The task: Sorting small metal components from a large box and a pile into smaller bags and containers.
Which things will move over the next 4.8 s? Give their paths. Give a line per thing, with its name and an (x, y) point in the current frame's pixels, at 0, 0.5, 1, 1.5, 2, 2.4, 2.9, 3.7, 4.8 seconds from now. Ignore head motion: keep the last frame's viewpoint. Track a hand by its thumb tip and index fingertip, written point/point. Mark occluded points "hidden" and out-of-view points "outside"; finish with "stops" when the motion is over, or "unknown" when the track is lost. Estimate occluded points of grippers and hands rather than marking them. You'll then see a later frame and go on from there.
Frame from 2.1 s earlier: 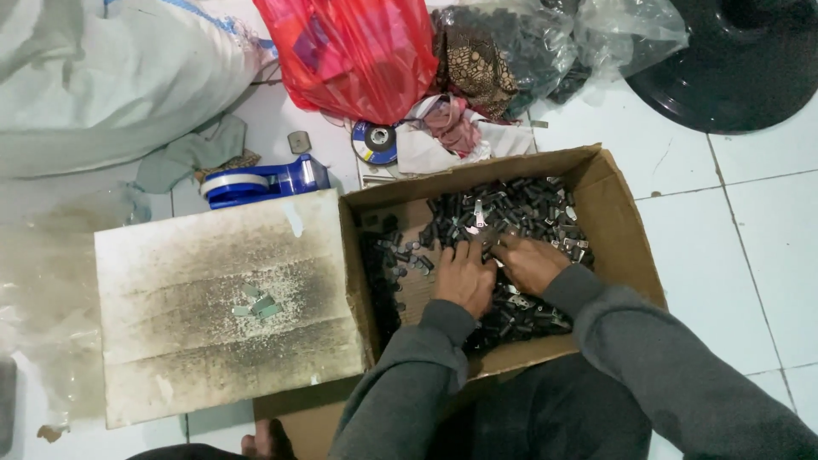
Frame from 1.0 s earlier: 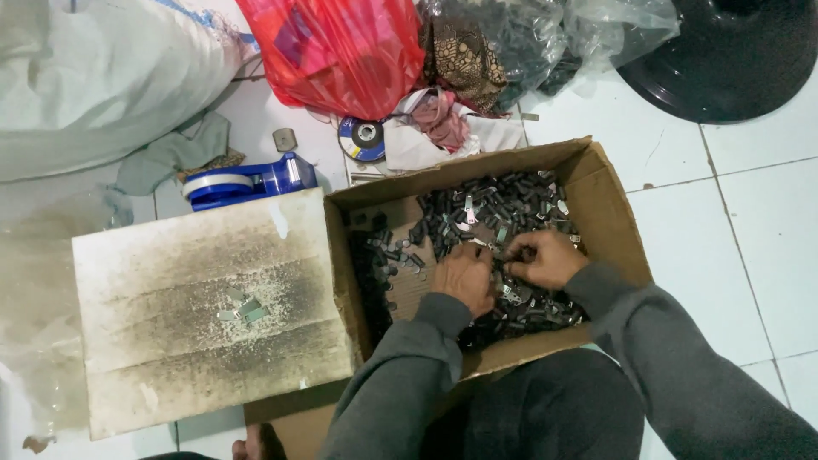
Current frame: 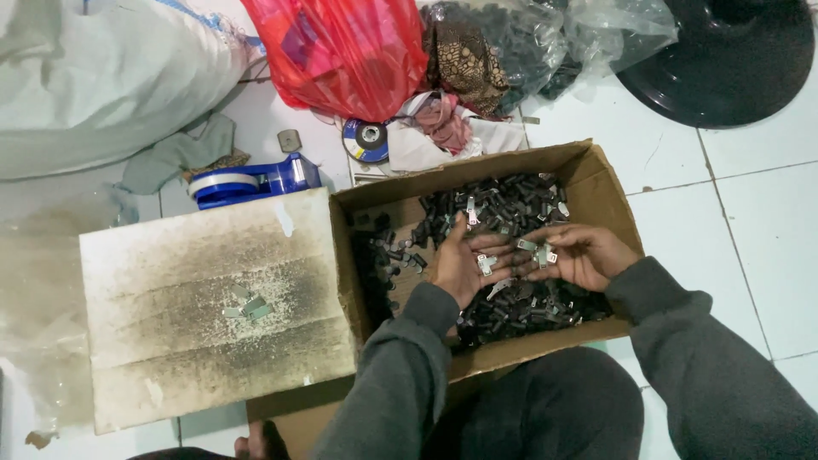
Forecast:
left hand: (463, 213)/(506, 239) (461, 224)/(485, 236) (472, 263)/(467, 267) (466, 276)/(464, 273) (468, 274)/(465, 281) (474, 284)/(476, 270) (486, 271)/(477, 274) (476, 263)/(471, 256) (468, 227)/(465, 214)
right hand: (552, 241)/(521, 239) (524, 240)/(505, 226) (491, 261)/(485, 250) (505, 250)/(508, 245) (489, 232)/(490, 222) (467, 216)/(481, 208) (464, 203)/(475, 204) (470, 246)/(474, 247) (478, 209)/(477, 200)

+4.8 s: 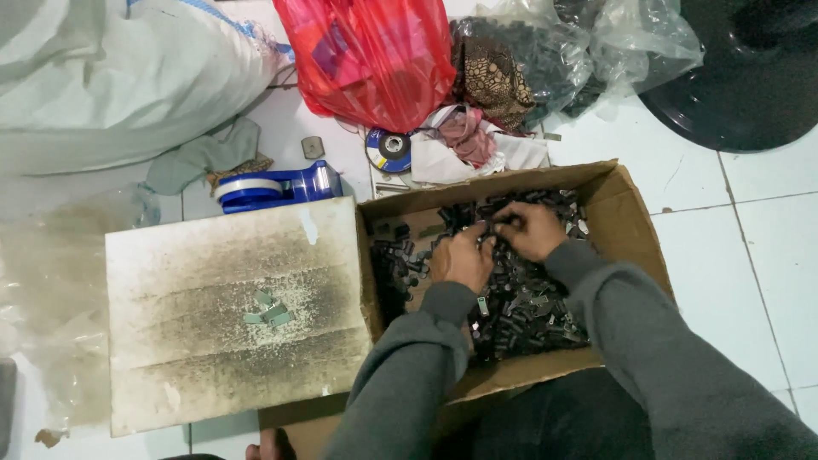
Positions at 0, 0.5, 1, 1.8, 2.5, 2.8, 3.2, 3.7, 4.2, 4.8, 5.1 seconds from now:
small bunch of flat silver metal tabs: hidden hidden (489, 271) (502, 291) (440, 279) (363, 288) (270, 304) (264, 313) (258, 321) stops
small bunch of flat silver metal tabs: hidden hidden (566, 263) (565, 275) (495, 273) (398, 274) (266, 303) (256, 306) (247, 309) stops
left hand: (488, 243)/(485, 229) (473, 245)/(470, 247) (497, 246)/(502, 246) (513, 270)/(519, 262) (375, 253)/(442, 246) (284, 278)/(341, 259) (142, 309)/(226, 261) (156, 314)/(200, 274) (410, 284)/(405, 269) (411, 290)/(401, 287) (414, 292)/(406, 286)
right hand: (496, 224)/(495, 215) (502, 246)/(500, 234) (587, 255)/(544, 248) (553, 262)/(542, 251) (548, 231)/(475, 248) (409, 249)/(367, 253) (258, 285)/(235, 295) (287, 271)/(257, 271) (486, 210)/(490, 208) (469, 293)/(465, 274) (460, 315)/(451, 285)

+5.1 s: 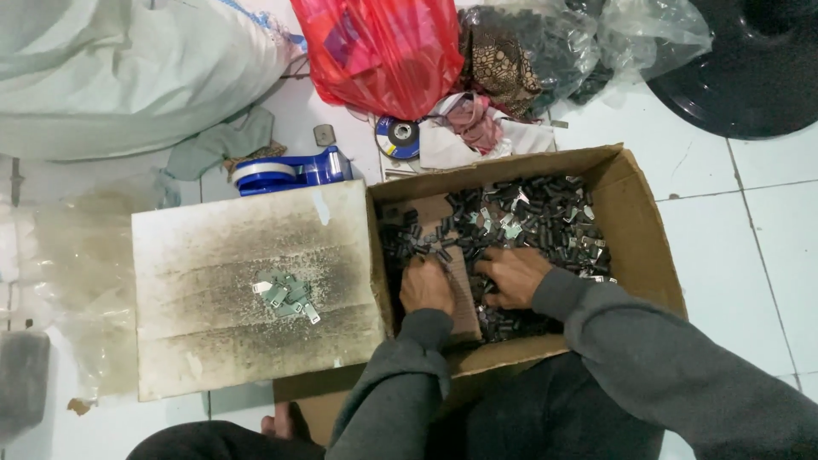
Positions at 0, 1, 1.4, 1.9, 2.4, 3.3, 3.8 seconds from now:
left hand: (441, 275)/(432, 269) (466, 231)/(486, 249) (439, 285)/(437, 291) (438, 289)/(437, 295) (445, 267)/(449, 282) (488, 275)/(478, 283) (518, 280)/(499, 278)
right hand: (487, 298)/(478, 269) (484, 274)/(479, 259) (505, 267)/(501, 263) (507, 271)/(506, 257) (476, 268)/(503, 276) (559, 235)/(563, 245) (515, 269)/(533, 250)

